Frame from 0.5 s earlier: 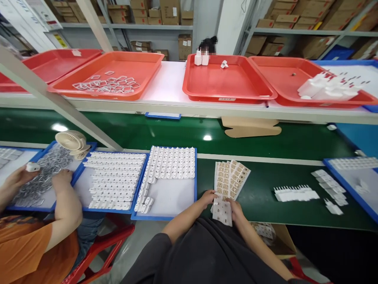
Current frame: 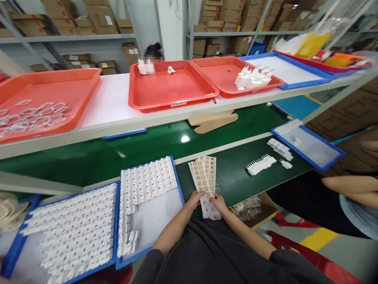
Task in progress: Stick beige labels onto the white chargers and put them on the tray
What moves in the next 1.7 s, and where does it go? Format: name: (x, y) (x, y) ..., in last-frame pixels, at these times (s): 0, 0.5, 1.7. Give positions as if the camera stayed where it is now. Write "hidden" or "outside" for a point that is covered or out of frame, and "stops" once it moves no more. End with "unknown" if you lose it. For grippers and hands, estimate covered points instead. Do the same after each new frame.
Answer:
beige label sheets: (202, 186) (191, 192) (205, 279)

